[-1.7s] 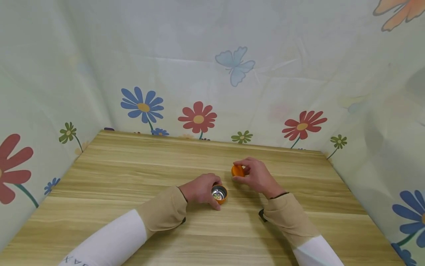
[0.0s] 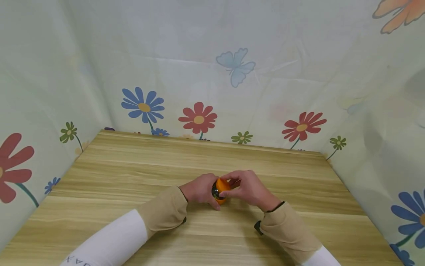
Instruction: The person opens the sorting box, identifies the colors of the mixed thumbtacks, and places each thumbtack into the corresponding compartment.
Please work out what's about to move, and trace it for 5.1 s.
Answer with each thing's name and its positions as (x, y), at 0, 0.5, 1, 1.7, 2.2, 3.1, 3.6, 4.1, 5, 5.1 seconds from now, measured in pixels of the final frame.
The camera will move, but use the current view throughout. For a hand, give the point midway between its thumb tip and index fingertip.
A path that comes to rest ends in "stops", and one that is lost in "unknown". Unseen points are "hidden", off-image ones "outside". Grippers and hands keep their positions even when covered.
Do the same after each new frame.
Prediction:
right hand: (224, 186) (222, 188) (221, 192) stops

